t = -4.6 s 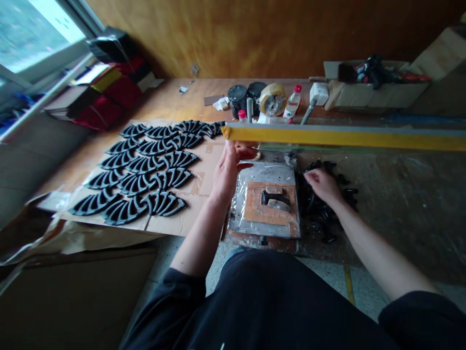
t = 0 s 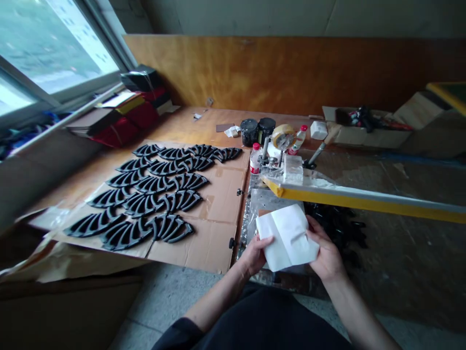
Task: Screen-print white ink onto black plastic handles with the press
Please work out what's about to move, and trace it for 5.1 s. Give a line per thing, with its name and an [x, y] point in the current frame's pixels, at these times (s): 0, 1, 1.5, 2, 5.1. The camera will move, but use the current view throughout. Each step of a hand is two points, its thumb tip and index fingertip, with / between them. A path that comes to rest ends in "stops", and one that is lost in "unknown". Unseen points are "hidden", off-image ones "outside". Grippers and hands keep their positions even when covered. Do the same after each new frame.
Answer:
white paper tissue: [287, 237] hidden hidden [294, 230] hidden
left hand: [273, 239]/[278, 231] [256, 168]/[251, 160] unknown

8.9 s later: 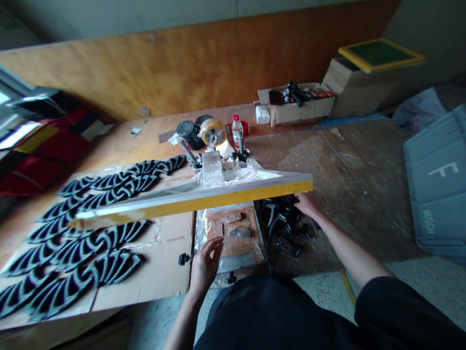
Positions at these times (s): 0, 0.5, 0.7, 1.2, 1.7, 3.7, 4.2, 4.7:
screen printing frame with yellow tape: [211, 193] [228, 183] [233, 190] [240, 228] [242, 226] [255, 173] [261, 170] [250, 224]
ink-covered squeegee: [213, 169] [213, 169] [213, 169] [219, 199] [231, 238] [216, 161] stops
black plastic handle: hidden [224, 231] [224, 229] hidden hidden hidden hidden [152, 253]
black plastic handle: hidden [306, 218] [306, 218] [306, 218] [306, 218] [297, 208] [220, 231] hidden
left hand: [220, 246]/[222, 241] [142, 202]/[160, 197] [143, 200]/[171, 201] [204, 242]/[202, 230] [205, 242]/[204, 232] unknown
right hand: [296, 203]/[295, 197] [232, 228]/[226, 227] [234, 229]/[227, 228] [226, 203]/[222, 189] [235, 235]/[231, 242] [299, 215]/[300, 207] [240, 229]/[225, 226] unknown

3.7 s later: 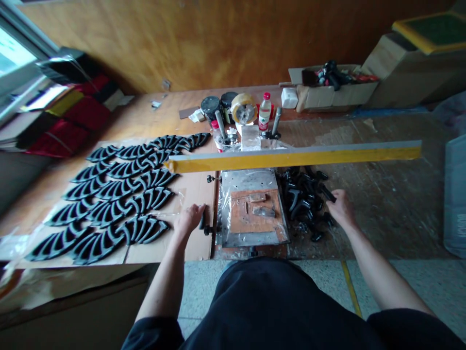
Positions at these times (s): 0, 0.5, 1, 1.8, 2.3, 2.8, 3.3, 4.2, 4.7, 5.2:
screen printing frame with yellow tape: [280, 157] [294, 152] [274, 205] [265, 204] [266, 206] [289, 143] [274, 158] stops
white paper tissue: hidden hidden hidden hidden hidden hidden hidden [284, 150] [285, 166] [286, 188]
ink-covered squeegee: [250, 138] [250, 138] [250, 138] [264, 214] [252, 190] [247, 136] stops
black plastic handle: [328, 193] [254, 205] hidden hidden hidden [250, 207] [250, 206] [242, 217] [238, 220] [233, 223]
right hand: [325, 202]/[326, 195] [266, 208]/[251, 204] unknown

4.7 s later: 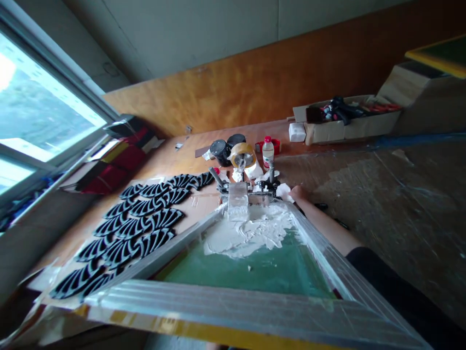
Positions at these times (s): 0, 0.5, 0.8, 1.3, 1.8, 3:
white paper tissue: [286, 218] [285, 252] [218, 284] [227, 283] [243, 292] [222, 286]
black plastic handle: [218, 302] [212, 307] [206, 315] [192, 307] [180, 301] [166, 290]

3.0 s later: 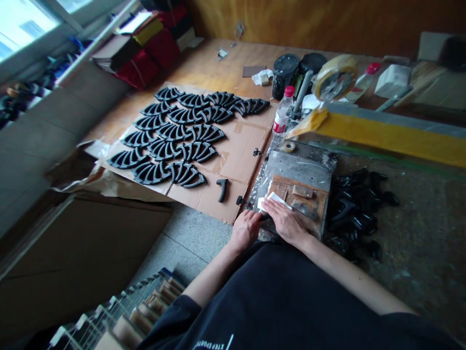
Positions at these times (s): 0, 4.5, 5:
white paper tissue: [272, 202] hidden [325, 207]
clear bottle with red cap: [283, 111] [264, 108] [277, 199]
left hand: [263, 221]/[262, 220] [273, 117]/[263, 109] [259, 209]/[265, 192]

